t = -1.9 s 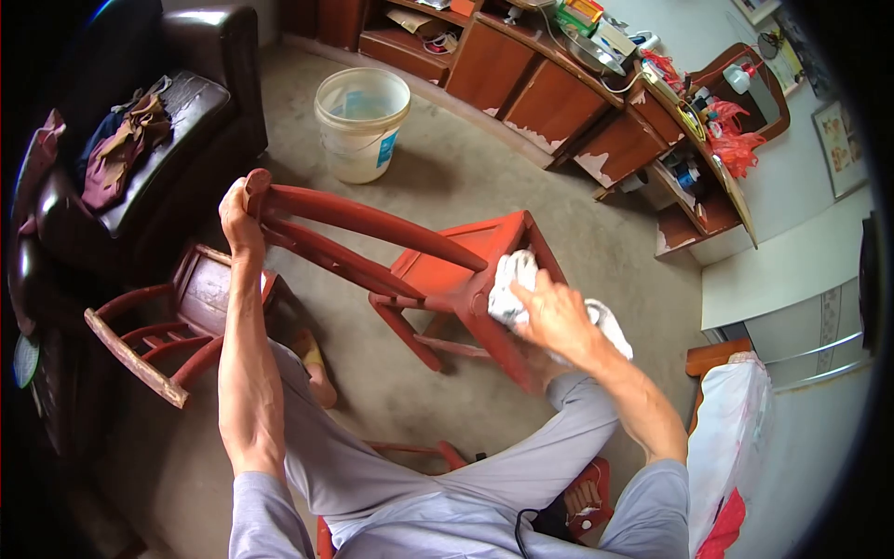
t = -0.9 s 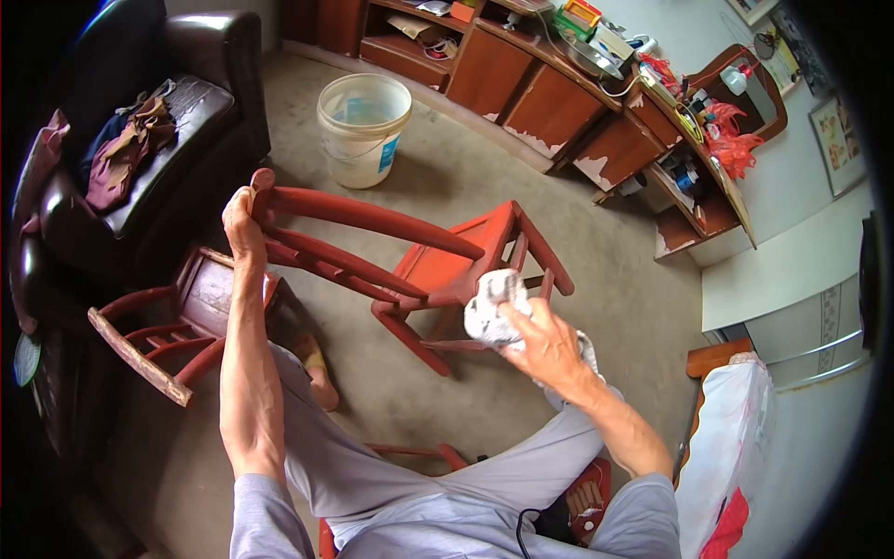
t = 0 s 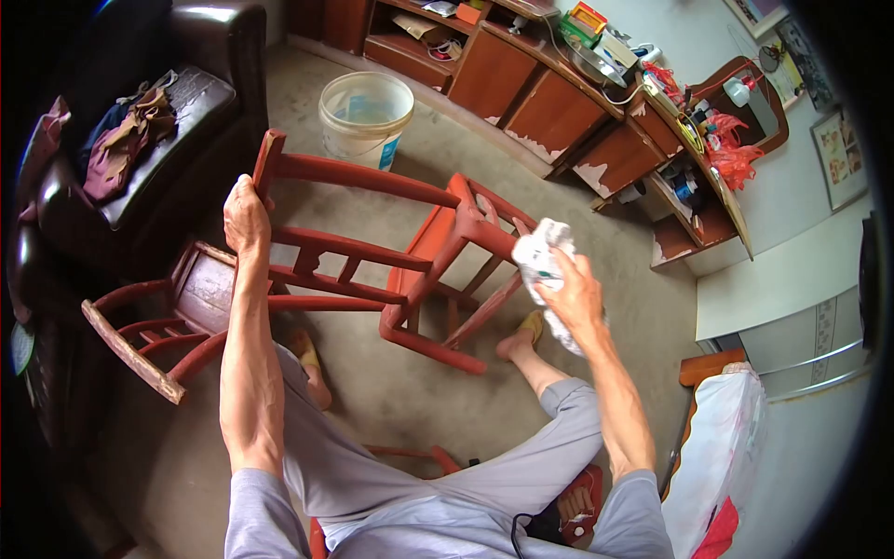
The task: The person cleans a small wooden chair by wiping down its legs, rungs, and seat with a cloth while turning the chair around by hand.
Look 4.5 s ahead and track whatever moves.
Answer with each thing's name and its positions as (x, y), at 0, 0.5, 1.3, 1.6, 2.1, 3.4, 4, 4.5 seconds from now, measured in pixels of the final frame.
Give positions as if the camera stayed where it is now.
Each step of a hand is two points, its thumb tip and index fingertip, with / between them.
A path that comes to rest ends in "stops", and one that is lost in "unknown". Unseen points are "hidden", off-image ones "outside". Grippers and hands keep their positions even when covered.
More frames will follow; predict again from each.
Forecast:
red wooden chair: (412, 263) (410, 259) (398, 256) (390, 245) (382, 266) (347, 326) (350, 331) (340, 313)
white cleaning cloth: (546, 263) (519, 256) (535, 248) (491, 272) (356, 325) (367, 334) (406, 297) (244, 363)
left hand: (242, 179)/(260, 193) (246, 170)/(265, 188) (296, 184)/(291, 164) (297, 192)/(290, 152) (273, 259)/(252, 226) (229, 338)/(267, 343) (229, 340)/(265, 355) (248, 343)/(262, 322)
right hand: (539, 289)/(553, 250) (521, 288)/(526, 250) (530, 265)/(537, 229) (489, 292)/(498, 254) (372, 357)/(357, 315) (376, 370)/(367, 317) (406, 313)/(407, 276) (269, 399)/(247, 353)

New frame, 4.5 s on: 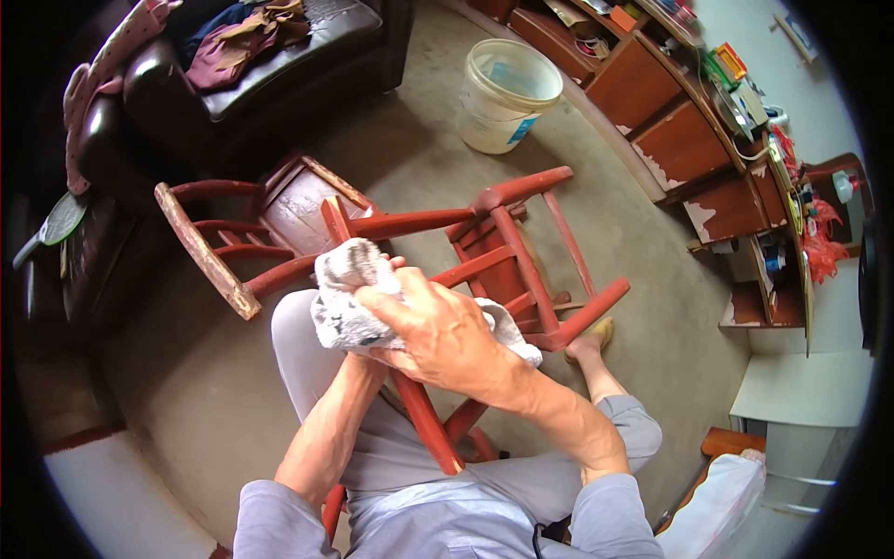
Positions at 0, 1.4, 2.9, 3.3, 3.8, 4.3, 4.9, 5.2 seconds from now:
red wooden chair: (468, 275) (462, 299) (484, 295) (486, 293) stops
white cleaning cloth: (360, 300) (467, 437) (471, 412) (508, 387) (539, 326) (573, 342) (606, 307) (560, 329)
left hand: (355, 277)/(378, 259) (337, 261)/(383, 259) (335, 258)/(377, 255) (338, 256)/(382, 253) (346, 250)/(385, 248) (349, 249)/(385, 249) (343, 255)/(381, 253) (341, 258)/(377, 259)
right hand: (376, 348)/(368, 291) (488, 476)/(473, 435) (471, 450)/(480, 405) (501, 412)/(519, 373) (528, 345)/(541, 319) (559, 361)/(583, 334) (595, 303)/(613, 295) (551, 346)/(571, 320)

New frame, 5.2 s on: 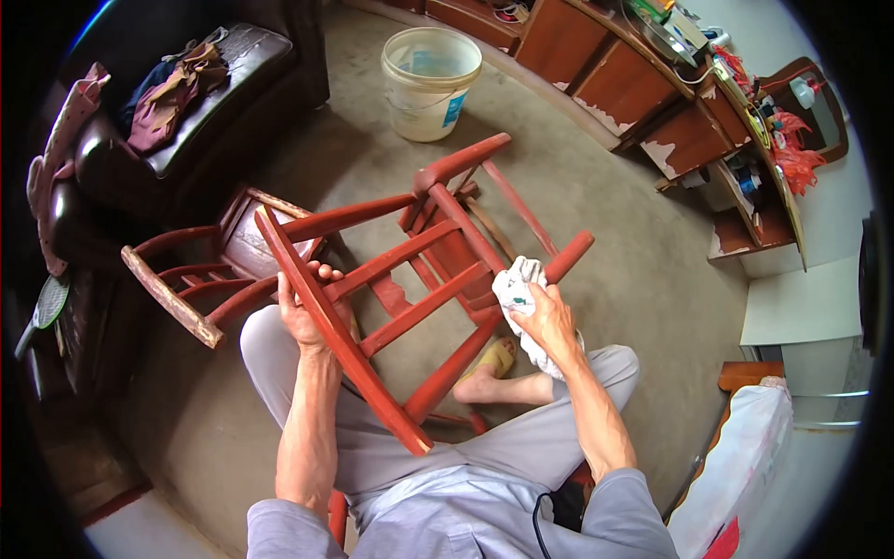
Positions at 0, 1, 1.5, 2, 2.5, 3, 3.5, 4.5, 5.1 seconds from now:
red wooden chair: (422, 271) (419, 271) (426, 265) (423, 268) (427, 256) (424, 262) (420, 268) (489, 298) (512, 292)
white cleaning cloth: (520, 296) (511, 268) (571, 265) (528, 286) (490, 167) (553, 247) (474, 216) (561, 338) (564, 352)
left hand: (280, 274)/(310, 267) (280, 271)/(312, 264) (280, 270)/(312, 265) (277, 279)/(308, 273) (278, 277)/(308, 269) (278, 276)/(313, 269) (281, 273)/(313, 268) (448, 373)/(384, 321) (556, 455)/(565, 414)
right hand: (514, 316)/(530, 285) (514, 293)/(517, 265) (559, 267)/(580, 248) (523, 302)/(538, 271) (490, 186)/(494, 162) (552, 264)/(559, 241) (474, 234)/(478, 206) (582, 302)/(572, 307) (589, 315)/(571, 321)

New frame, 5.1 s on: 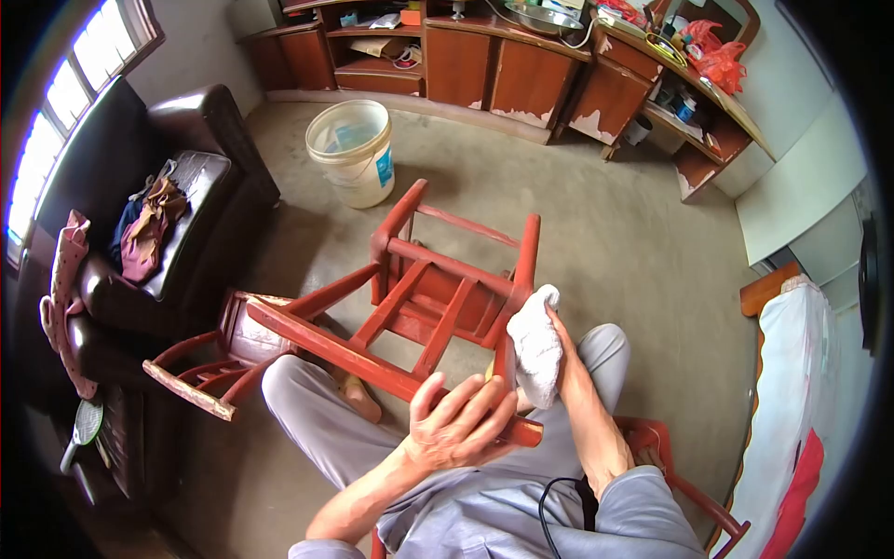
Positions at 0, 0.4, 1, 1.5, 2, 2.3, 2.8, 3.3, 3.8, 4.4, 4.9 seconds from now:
red wooden chair: (422, 305) (424, 300) (426, 268) (433, 257) (432, 246) (435, 248) (415, 232) (405, 228) (421, 225) (471, 240) (458, 225)
white cleaning cloth: (535, 344) (536, 326) (482, 277) (461, 285) (494, 259) (497, 232) (496, 280) (473, 237) (501, 291) (549, 259) (476, 285)
left hand: (521, 437)/(510, 395) (499, 397)/(485, 379) (381, 353)/(366, 336) (415, 334)/(394, 317) (352, 309)/(335, 286) (344, 303)/(332, 281) (304, 249)/(287, 226) (299, 238)/(284, 221) (395, 203)/(364, 195) (421, 112)/(371, 118) (490, 78)/(445, 66)
right hand: (547, 302)/(530, 314) (543, 292)/(528, 299) (472, 278)/(485, 249) (454, 321)/(464, 269) (482, 264)/(500, 246) (491, 251)/(510, 220) (491, 305)/(502, 276) (466, 262)/(484, 228) (487, 288)/(511, 269) (534, 266)/(564, 246) (474, 311)/(480, 276)

